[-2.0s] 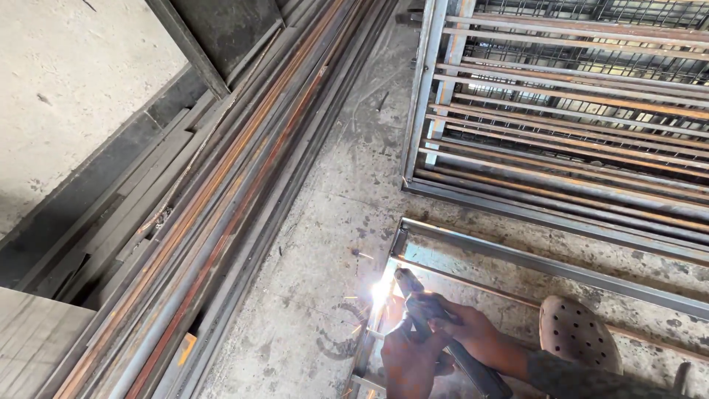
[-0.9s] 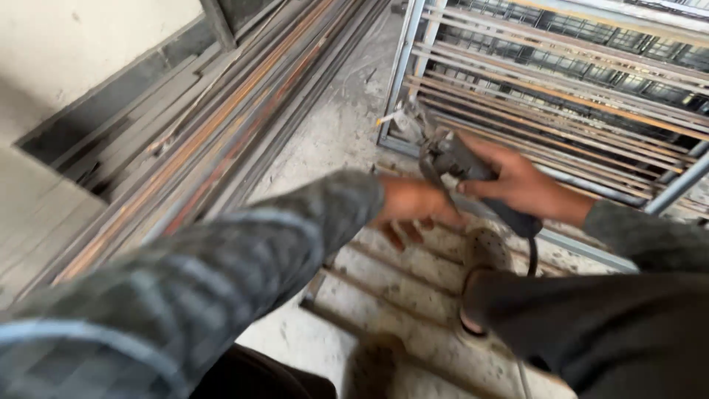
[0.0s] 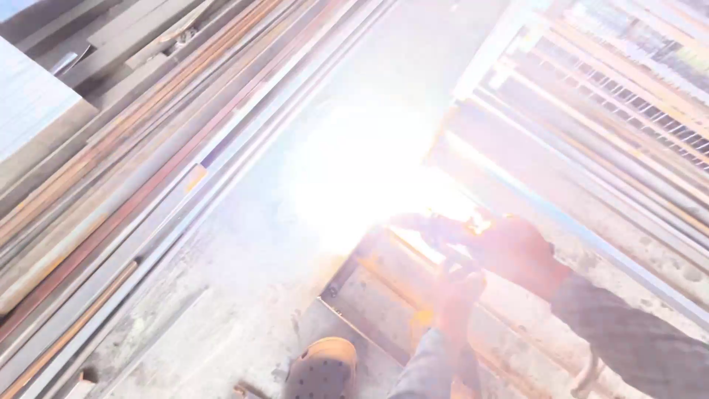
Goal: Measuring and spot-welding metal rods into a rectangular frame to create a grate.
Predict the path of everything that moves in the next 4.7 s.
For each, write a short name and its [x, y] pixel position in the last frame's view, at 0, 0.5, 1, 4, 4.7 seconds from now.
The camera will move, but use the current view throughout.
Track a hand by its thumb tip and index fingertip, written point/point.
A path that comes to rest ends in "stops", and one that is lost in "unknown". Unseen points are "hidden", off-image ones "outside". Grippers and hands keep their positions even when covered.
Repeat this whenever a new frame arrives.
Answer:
black welding electrode holder: [452, 233] [437, 241] [457, 229] [451, 237] [462, 226]
left hand: [479, 272]/[469, 249] [467, 289]/[447, 262] [459, 300]/[434, 279] unknown
right hand: [463, 248]/[458, 214] [455, 264]/[427, 232] [457, 250]/[454, 208] [453, 258]/[448, 246] [464, 248]/[465, 215]

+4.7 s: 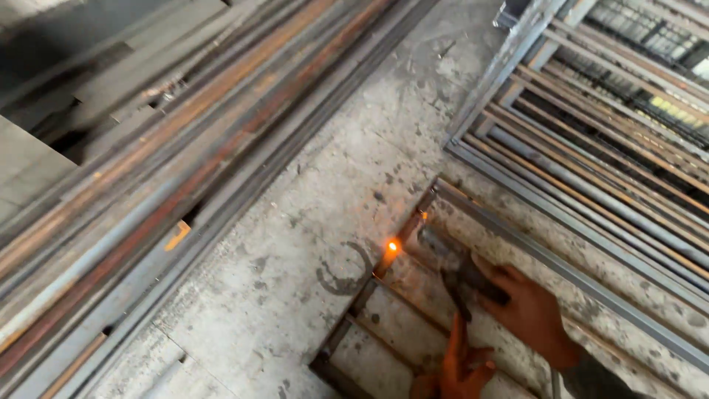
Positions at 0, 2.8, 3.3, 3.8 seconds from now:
black welding electrode holder: [471, 275] [465, 257] [464, 258] [472, 271]
right hand: [477, 299]/[475, 264] [477, 277]/[471, 261] [471, 281]/[467, 255] [472, 291]/[477, 255]

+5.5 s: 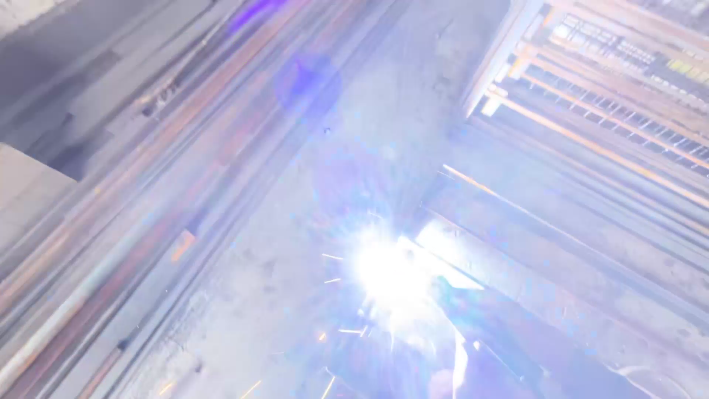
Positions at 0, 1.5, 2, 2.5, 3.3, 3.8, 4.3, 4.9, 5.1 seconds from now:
black welding electrode holder: [471, 310] [450, 351] [440, 355] [438, 369] [413, 394] [403, 376] [400, 367] [404, 359] [408, 365]
right hand: [462, 305]/[445, 297] [461, 344]/[449, 333] [449, 343]/[435, 341] [444, 361]/[432, 347] [418, 378]/[402, 370] [423, 376]/[410, 357] [413, 374]/[402, 351] [422, 368]/[413, 347] [427, 370]/[418, 352]

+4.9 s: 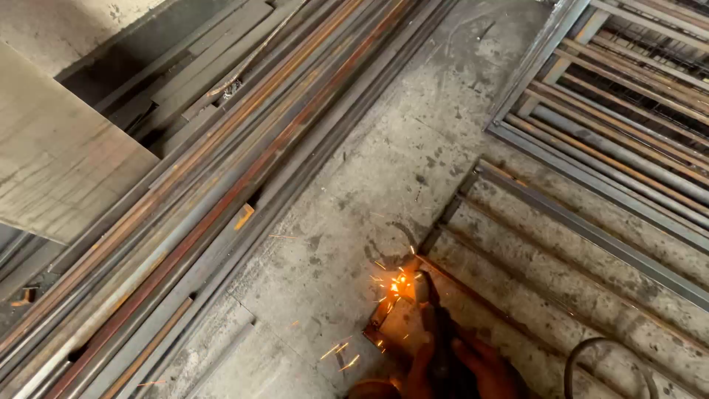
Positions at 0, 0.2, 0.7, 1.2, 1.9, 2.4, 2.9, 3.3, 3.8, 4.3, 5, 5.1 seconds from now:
black welding electrode holder: [440, 335] [443, 342] [435, 343] [443, 352] [449, 340] [448, 340] [458, 332] [449, 330] [451, 321] [454, 316] [497, 320] [492, 321]
left hand: [419, 345]/[433, 330] [423, 346]/[437, 332] [422, 344]/[435, 325] [426, 341]/[440, 323] [434, 338]/[449, 322] unknown
right hand: [457, 343]/[448, 326] [462, 347]/[453, 331] [451, 349]/[440, 333] [456, 349]/[443, 333] [462, 344]/[447, 332] [460, 344]/[447, 330] [471, 351]/[466, 317] [489, 355]/[439, 314] [485, 344]/[439, 303] [477, 335]/[451, 306] [509, 336]/[489, 302] [505, 337]/[488, 308]

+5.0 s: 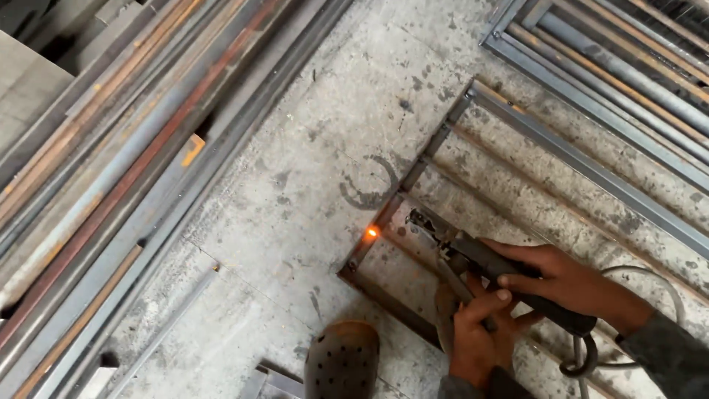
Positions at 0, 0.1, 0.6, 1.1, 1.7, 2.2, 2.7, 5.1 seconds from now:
black welding electrode holder: [485, 262] [480, 261] [480, 268] [479, 268] [478, 267] [482, 266] [481, 265] [484, 219]
left hand: [500, 290]/[498, 257] [496, 288]/[497, 262] [484, 286]/[484, 281] [487, 282]/[489, 282] [485, 276]/[487, 278] stops
right hand: [497, 278]/[478, 241] [492, 278]/[476, 246] [484, 273]/[465, 251] [487, 275]/[469, 256] [488, 273]/[470, 256] [491, 271]/[471, 253] [491, 272]/[471, 253] [508, 255]/[483, 209]

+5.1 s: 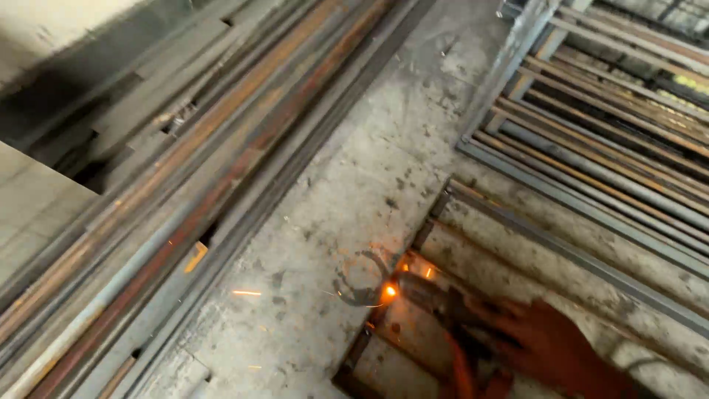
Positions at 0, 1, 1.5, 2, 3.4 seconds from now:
black welding electrode holder: [463, 311] [471, 288] [479, 269] [476, 256] [414, 321]
right hand: [491, 348]/[461, 303] [480, 308]/[468, 286] [503, 303]/[483, 259] [500, 284]/[476, 240] [455, 342]/[442, 295]

